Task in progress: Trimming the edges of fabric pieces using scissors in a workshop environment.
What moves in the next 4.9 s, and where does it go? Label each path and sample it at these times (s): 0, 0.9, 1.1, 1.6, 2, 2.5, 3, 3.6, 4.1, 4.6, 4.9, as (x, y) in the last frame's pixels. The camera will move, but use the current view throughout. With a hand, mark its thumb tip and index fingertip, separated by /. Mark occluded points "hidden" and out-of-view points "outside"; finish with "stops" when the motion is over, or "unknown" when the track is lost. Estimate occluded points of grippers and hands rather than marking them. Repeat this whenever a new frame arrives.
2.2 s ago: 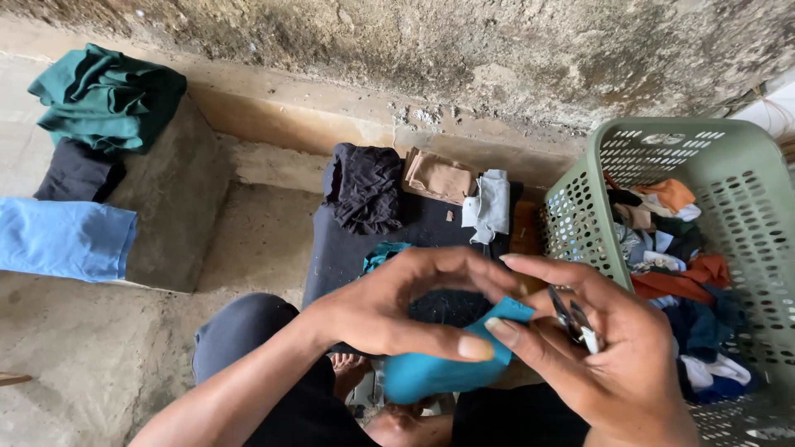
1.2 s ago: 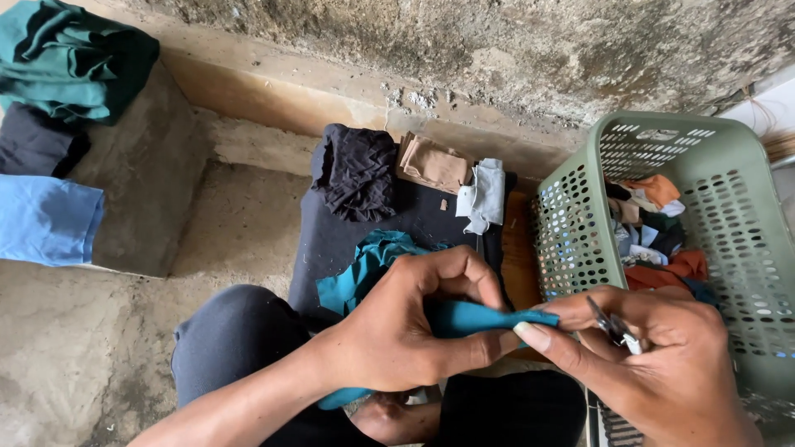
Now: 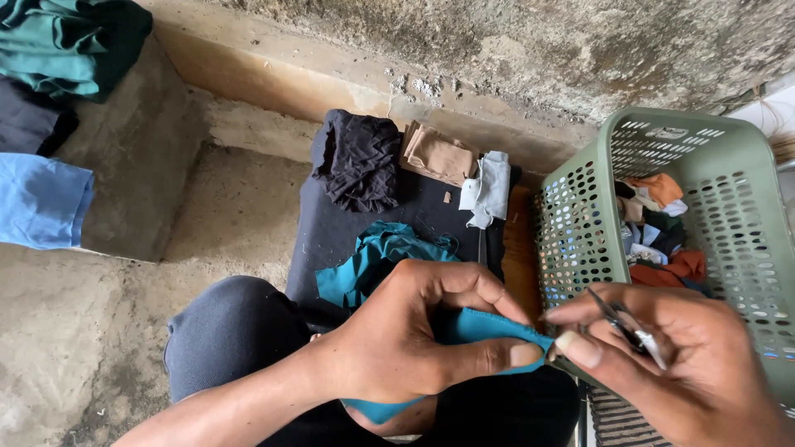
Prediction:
teal fabric piece: (470, 330) (486, 296) (498, 311) (458, 327) (479, 259) (492, 286) (464, 394) (444, 410) (452, 408) (475, 334) (480, 342)
small thread snips: (631, 332) (660, 369) (643, 389) (617, 300) (638, 267) (592, 344) (622, 391) (629, 403) (628, 406) (634, 372) (630, 369)
left hand: (526, 359)/(525, 334) (508, 395)/(534, 382) (509, 380)/(534, 362) (484, 310)/(449, 282) (464, 247)/(432, 198) (532, 337)/(521, 249) (524, 373)/(544, 350) (527, 354)/(514, 406) (513, 418)/(502, 387) (532, 350)/(504, 341) (540, 370)/(479, 345)
right hand: (567, 343)/(550, 321) (592, 364)/(580, 353) (550, 374)/(546, 346) (550, 285)/(552, 287) (576, 257)/(584, 270) (529, 329)/(552, 363) (555, 358)/(545, 384) (540, 380)/(549, 388) (540, 389)/(540, 408) (562, 342)/(558, 364) (552, 341)/(552, 372)

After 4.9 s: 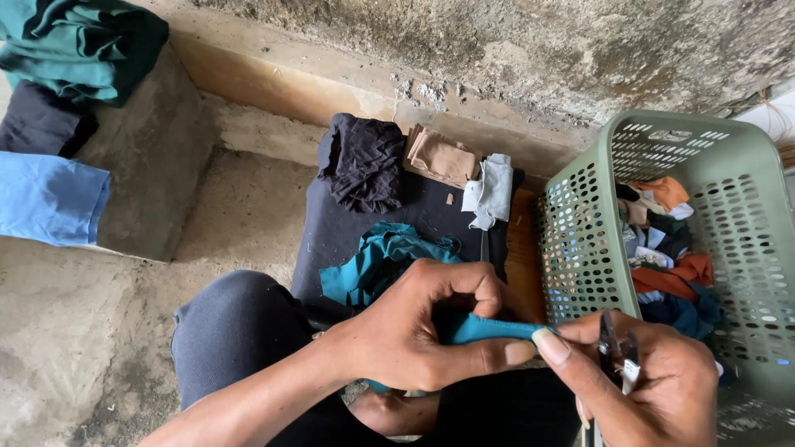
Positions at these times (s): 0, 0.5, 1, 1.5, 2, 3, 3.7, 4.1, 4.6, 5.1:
small thread snips: (619, 358) (613, 350) (594, 351) (586, 378) (581, 378) (580, 380) (577, 384) stops
left hand: (526, 352)/(468, 328) (525, 350)/(432, 308) (517, 358)/(429, 305) (520, 353)/(428, 316) stops
right hand: (543, 330)/(544, 361) (545, 337)/(535, 329) (617, 342)/(539, 333) (578, 376)/(564, 337) (571, 373)/(555, 338) (573, 376)/(562, 348) (572, 384)/(553, 359) (576, 390)/(547, 361) (575, 385)/(559, 355) (571, 386)/(542, 352)

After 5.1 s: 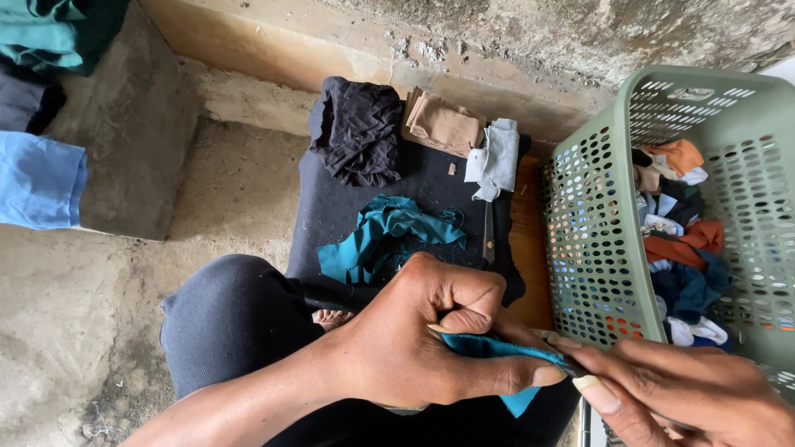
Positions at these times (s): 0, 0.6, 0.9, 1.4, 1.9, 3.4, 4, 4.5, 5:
teal fabric piece: (482, 348) (481, 343) (482, 341) (479, 340) (477, 337) (478, 337) (478, 337) (483, 334) (487, 325)
small thread snips: (591, 377) (591, 375) (589, 376) (586, 373) (591, 373) (585, 375) (584, 373) (653, 387) (619, 357)
left hand: (548, 371)/(441, 320) (547, 368)/(436, 318) (546, 367)/(436, 316) (546, 366)/(434, 313) (545, 364)/(433, 305) (543, 357)/(435, 304) (544, 360)/(433, 305) (548, 358)/(430, 307) (544, 342)/(448, 300)
right hand: (591, 382)/(559, 344) (593, 380)/(573, 340) (587, 378)/(564, 344) (592, 381)/(564, 351) (600, 381)/(569, 336) (600, 380)/(570, 349) (601, 382)/(565, 342) (631, 336)/(576, 340) (549, 351)/(543, 327)

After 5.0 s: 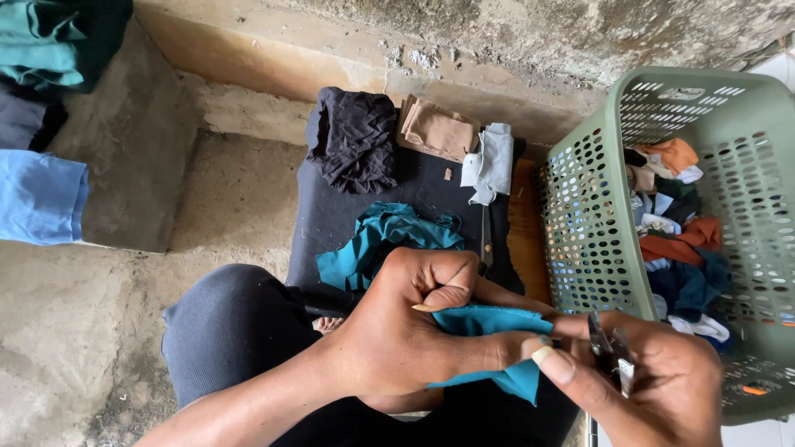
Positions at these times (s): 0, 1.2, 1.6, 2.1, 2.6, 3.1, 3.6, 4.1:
small thread snips: (612, 354) (657, 365) (642, 369) (635, 362) (601, 359) (636, 364) (648, 372) (601, 358)
left hand: (534, 339)/(441, 301) (545, 382)/(537, 328) (553, 365)/(547, 347) (545, 369)/(452, 340) (550, 373)/(469, 353) (548, 377)/(522, 336) (551, 356)/(477, 345) (546, 363)/(446, 338)
right hand: (544, 350)/(538, 326) (587, 342)/(567, 351) (570, 340)/(555, 350) (659, 346)/(579, 299) (604, 362)/(580, 333) (564, 336)/(563, 340) (569, 337)/(565, 352) (627, 365)/(595, 325)

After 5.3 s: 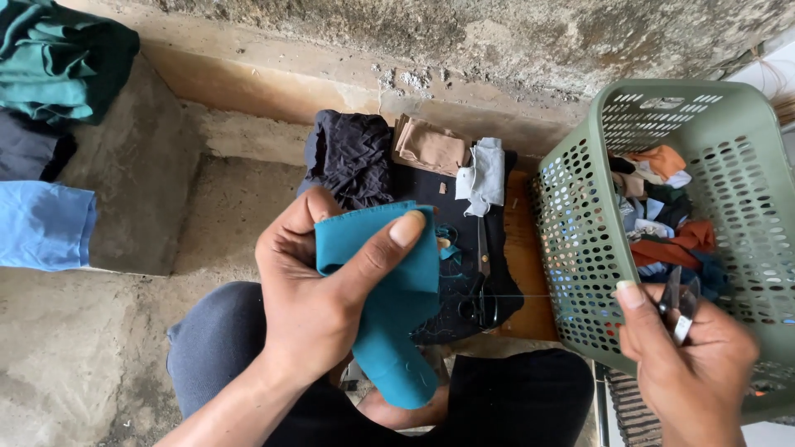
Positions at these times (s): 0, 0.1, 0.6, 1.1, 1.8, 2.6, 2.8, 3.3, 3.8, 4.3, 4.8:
teal fabric piece: (391, 296) (386, 293) (354, 267) (271, 241) (416, 311) (354, 293) (355, 292) (350, 292) stops
small thread snips: (678, 308) (683, 305) (719, 318) (726, 331) (592, 356) (533, 321) (536, 316) (543, 307) (516, 341) (507, 342) (527, 342)
left hand: (408, 227)/(324, 263) (402, 222)/(320, 264) (308, 177)/(248, 232) (201, 144)/(171, 209) (482, 325)/(380, 306) (321, 167)/(333, 172) (318, 162)/(330, 170) (304, 160)/(320, 166) (301, 158)/(318, 163) (299, 161)/(318, 172) (306, 163)/(322, 172)
right hand: (625, 287)/(621, 294) (636, 282)/(631, 288) (680, 290)/(677, 302) (689, 303)/(687, 316) (593, 346)/(566, 319) (485, 365)/(481, 317) (485, 338)/(486, 314) (498, 322)/(498, 297) (466, 357)/(467, 319) (461, 346)/(461, 347) (480, 342)/(474, 342)

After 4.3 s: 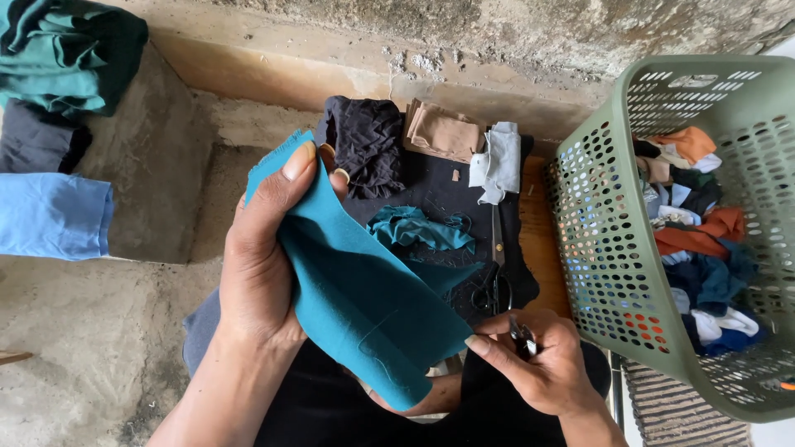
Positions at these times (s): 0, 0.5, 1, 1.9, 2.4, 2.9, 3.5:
teal fabric piece: (358, 286) (358, 283) (358, 275) (468, 347) (461, 342) stops
small thread snips: (523, 338) (544, 337) (563, 326) (604, 392) stops
left hand: (304, 153)/(325, 164) (312, 156)/(329, 165) (330, 177)/(329, 176) (529, 372)/(439, 343) (525, 365)/(437, 341) stops
right hand: (475, 341)/(475, 342) (495, 337)/(488, 337) (519, 331)/(513, 315) (559, 361)/(555, 398) (557, 359)/(533, 326) (556, 364)/(529, 335) (554, 366)/(526, 339)

